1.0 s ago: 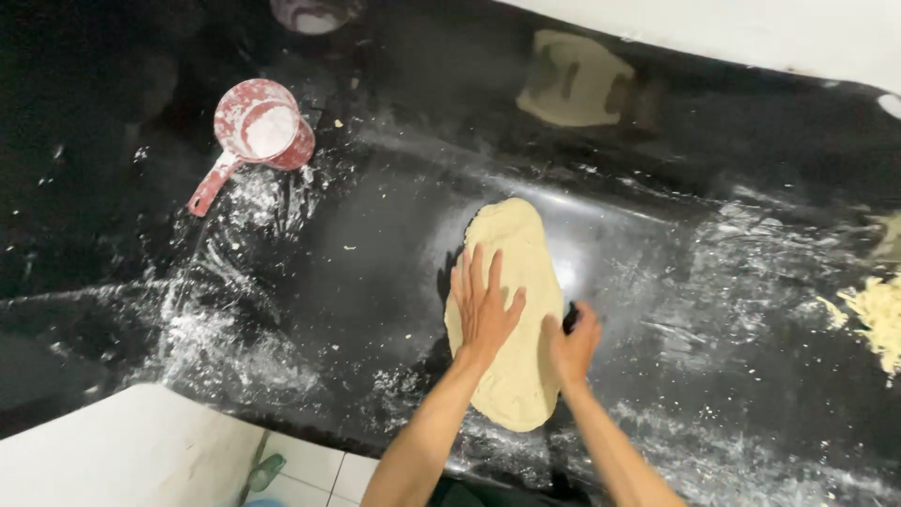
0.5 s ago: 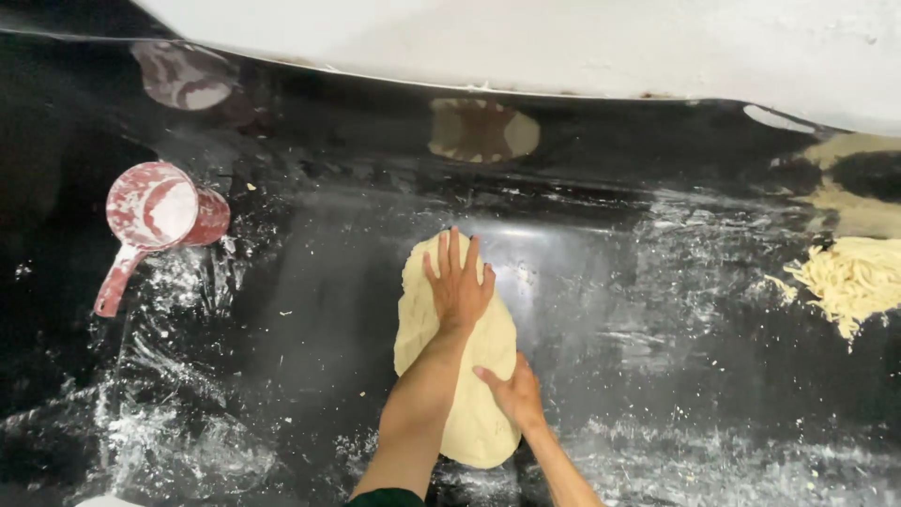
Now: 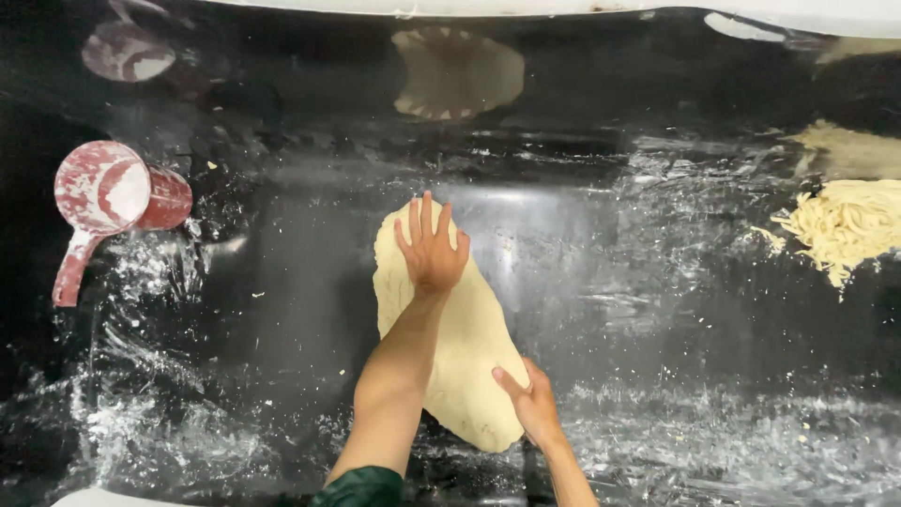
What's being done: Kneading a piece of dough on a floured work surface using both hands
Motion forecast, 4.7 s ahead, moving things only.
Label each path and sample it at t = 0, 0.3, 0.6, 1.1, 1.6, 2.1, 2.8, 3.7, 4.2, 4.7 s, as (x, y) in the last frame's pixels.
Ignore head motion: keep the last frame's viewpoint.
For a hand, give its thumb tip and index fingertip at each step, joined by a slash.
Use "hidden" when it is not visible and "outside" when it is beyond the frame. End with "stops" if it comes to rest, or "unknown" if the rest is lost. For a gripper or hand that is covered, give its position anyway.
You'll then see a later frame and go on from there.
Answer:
left hand: (457, 231)/(448, 206) (461, 226)/(446, 203) (422, 190)/(400, 178) (420, 192)/(409, 184) (413, 188)/(407, 194) (442, 186)/(420, 175) (458, 198)/(434, 171) (473, 268)/(457, 235) (472, 263)/(459, 232) (469, 256)/(454, 222)
right hand: (493, 369)/(494, 358) (496, 365)/(499, 357) (459, 297)/(487, 305) (484, 324)/(482, 334) (474, 363)/(519, 340) (486, 344)/(499, 357) (485, 411)/(510, 396) (492, 407)/(508, 386) (503, 444)/(510, 420) (508, 436)/(514, 414)

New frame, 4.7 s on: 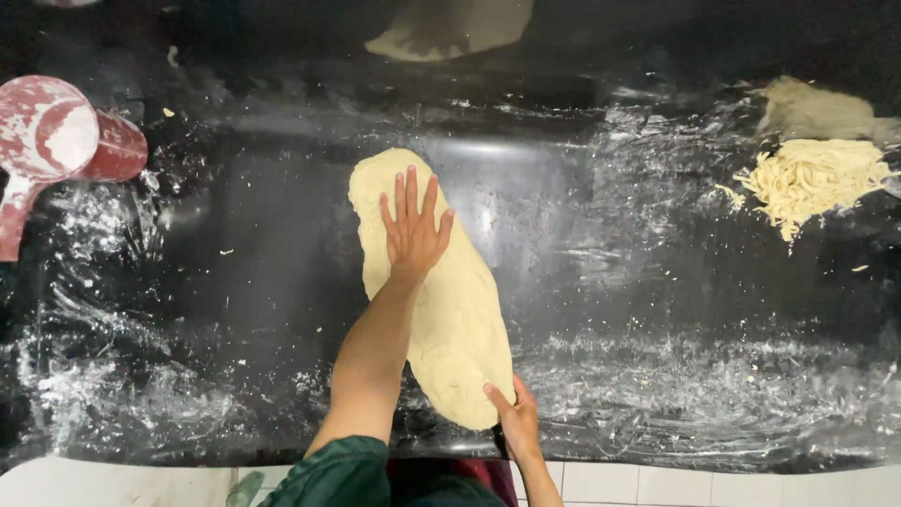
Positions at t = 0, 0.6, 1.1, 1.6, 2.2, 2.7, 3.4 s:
pale yellow dough: (434, 289) (430, 280) (434, 280) (435, 284) (452, 294) (547, 317) (608, 325)
left hand: (449, 209)/(434, 173) (431, 205)/(384, 143) (430, 176)/(392, 138) (402, 182)/(383, 158) (361, 231)/(356, 231) (442, 317)/(428, 308) (481, 322)/(471, 327)
right hand: (486, 385)/(491, 366) (434, 357)/(512, 323) (426, 361)/(509, 322) (458, 367)/(523, 351) (546, 350)/(556, 327) (664, 314)/(670, 296) (731, 339)/(737, 321)

